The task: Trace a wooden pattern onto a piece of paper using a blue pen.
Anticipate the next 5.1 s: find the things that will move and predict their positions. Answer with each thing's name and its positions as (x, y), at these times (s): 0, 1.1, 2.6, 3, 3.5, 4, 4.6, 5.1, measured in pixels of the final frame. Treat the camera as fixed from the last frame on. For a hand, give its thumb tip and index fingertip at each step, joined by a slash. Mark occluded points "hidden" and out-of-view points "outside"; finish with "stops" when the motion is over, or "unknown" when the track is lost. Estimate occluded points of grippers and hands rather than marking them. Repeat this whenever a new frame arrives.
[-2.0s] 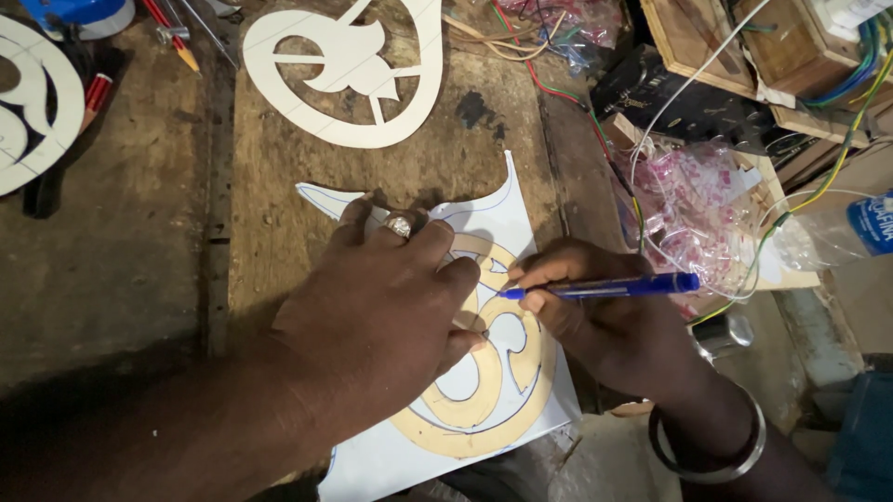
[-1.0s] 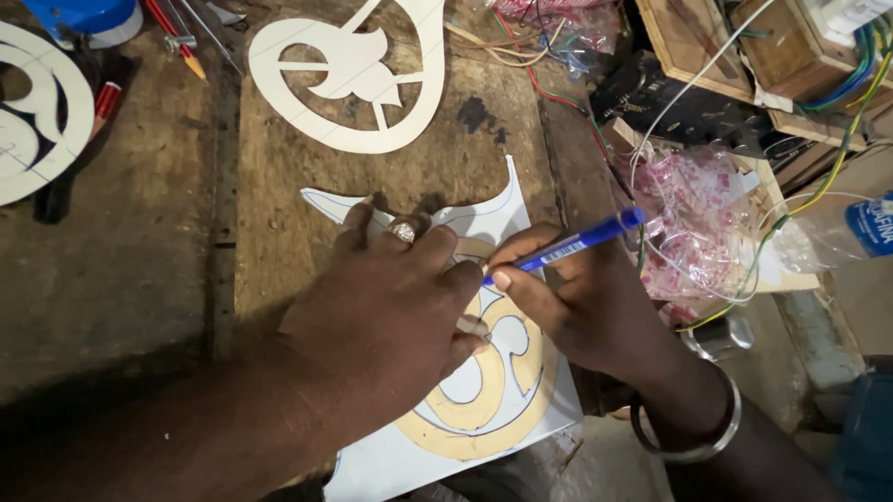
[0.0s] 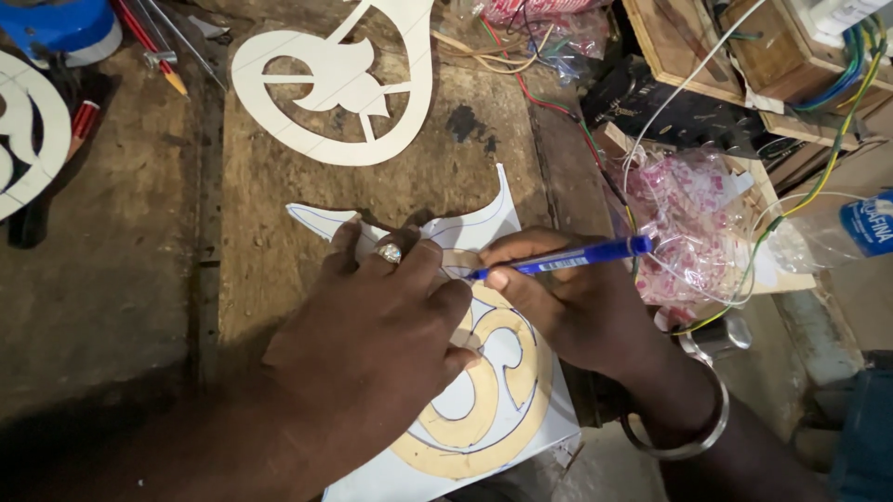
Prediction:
blue pen: (558, 261) (557, 235) (562, 254) (550, 259) (547, 262) (521, 259) (533, 242) (548, 261)
left hand: (466, 364)/(445, 302) (467, 373)/(443, 303) (471, 370)/(452, 300) (472, 368)/(460, 288) (472, 369)/(450, 294) (472, 369)/(455, 294) (468, 371)/(444, 302) (464, 373)/(437, 299)
right hand: (495, 280)/(490, 267) (501, 259)/(496, 252) (503, 275)/(495, 263) (485, 278)/(475, 261) (479, 280)/(474, 265) (449, 283)/(450, 266) (468, 264)/(469, 252) (482, 284)/(474, 268)

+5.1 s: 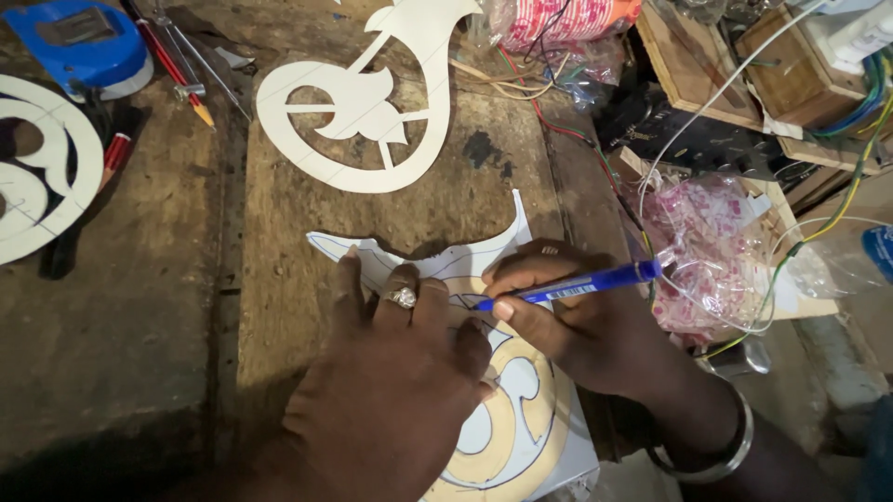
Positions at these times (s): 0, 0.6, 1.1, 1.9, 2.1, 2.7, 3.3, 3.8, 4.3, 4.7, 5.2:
blue pen: (565, 290) (573, 323) (567, 329) (505, 322) (496, 311) (474, 338) (470, 349) (485, 310) (487, 324) (488, 337) (486, 343)
left hand: (481, 400)/(454, 326) (487, 406)/(462, 342) (423, 455)/(402, 350) (404, 443)/(369, 360) (400, 446)/(376, 355) (405, 445)/(367, 359) (398, 447)/(372, 351) (404, 441)/(376, 334) (404, 442)/(368, 342) (401, 440)/(367, 348) (403, 444)/(377, 338)
right hand: (500, 313)/(491, 296) (519, 320)/(497, 303) (515, 327)/(493, 308) (442, 348)/(443, 333) (436, 338)/(441, 323) (412, 371)/(420, 352) (408, 388)/(409, 369) (428, 342)/(432, 324) (425, 356)/(429, 342) (424, 369)/(426, 352) (421, 376)/(425, 357)

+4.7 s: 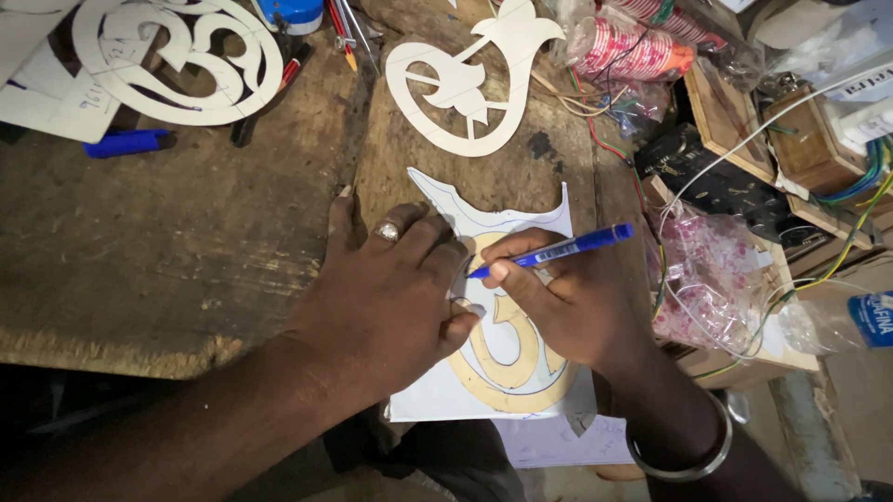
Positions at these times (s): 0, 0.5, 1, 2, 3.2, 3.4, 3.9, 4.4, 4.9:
blue pen: (548, 254) (550, 252) (553, 255) (563, 251) (590, 250) (596, 264) (581, 283) stops
right hand: (494, 269)/(494, 262) (495, 268)/(496, 260) (498, 271)/(492, 263) (508, 260)/(502, 261) (538, 264)/(532, 260) (540, 277)/(535, 269) (524, 296)/(522, 281) stops

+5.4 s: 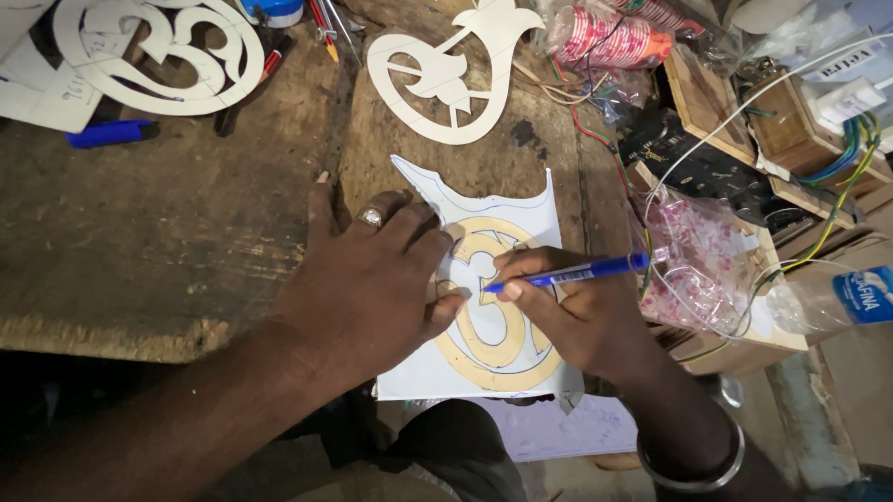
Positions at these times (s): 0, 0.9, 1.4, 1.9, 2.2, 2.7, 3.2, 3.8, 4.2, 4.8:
blue pen: (565, 276) (574, 283) (568, 287) (579, 280) (590, 290) (587, 332) (558, 313) (548, 280) (536, 266) (560, 277)
right hand: (510, 291)/(505, 280) (518, 298)/(511, 299) (512, 306)/(507, 299) (525, 298)/(519, 293) (532, 311)/(526, 305) (524, 351)/(520, 334) (501, 326)/(498, 319) (490, 295)/(492, 279) (479, 282)/(479, 266) (501, 279)/(488, 258)

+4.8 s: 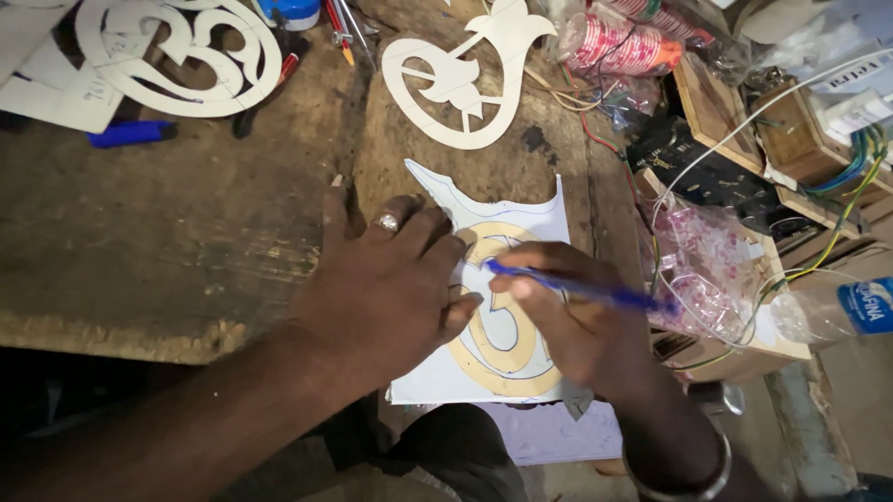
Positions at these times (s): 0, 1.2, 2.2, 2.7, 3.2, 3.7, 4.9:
blue pen: (575, 286) (535, 384) (547, 321) (577, 360) (598, 373) (585, 367) (554, 304)
left hand: (467, 305)/(459, 235) (452, 366)/(441, 276) (451, 365)/(436, 278) (455, 365)/(436, 275) (454, 362)/(433, 279) (456, 364)/(432, 279) (452, 365)/(439, 278)
right hand: (516, 287)/(503, 266) (499, 370)/(501, 343) (486, 331)/(478, 317) (514, 376)/(505, 363) (536, 388)/(524, 370) (524, 379)/(518, 363) (493, 324)/(494, 313)

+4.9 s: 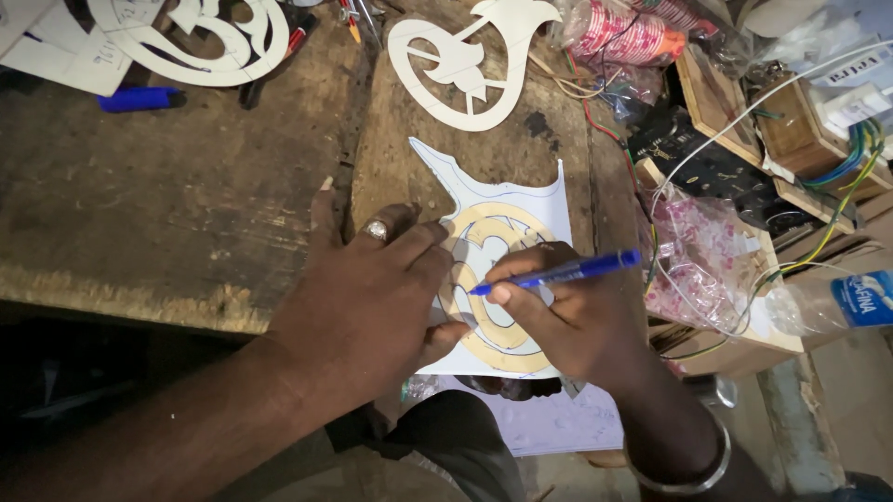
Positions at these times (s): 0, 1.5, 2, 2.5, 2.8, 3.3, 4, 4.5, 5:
blue pen: (554, 275) (601, 335) (604, 347) (596, 343) (550, 310) (536, 303) (567, 264) (526, 272) (532, 267)
left hand: (454, 332)/(443, 249) (459, 332)/(444, 246) (461, 333)/(444, 249) (463, 333)/(445, 246) (459, 334)/(438, 252) (453, 340)/(441, 253) (451, 338)/(438, 253) (452, 338)/(434, 258) (490, 445)/(486, 338)
right hand: (495, 293)/(495, 284) (543, 353)/(531, 337) (545, 360)/(536, 346) (536, 348)/(523, 325) (494, 320)/(482, 299) (481, 319)/(472, 308) (508, 264)/(499, 257) (485, 263)/(471, 243) (488, 259)/(476, 232)

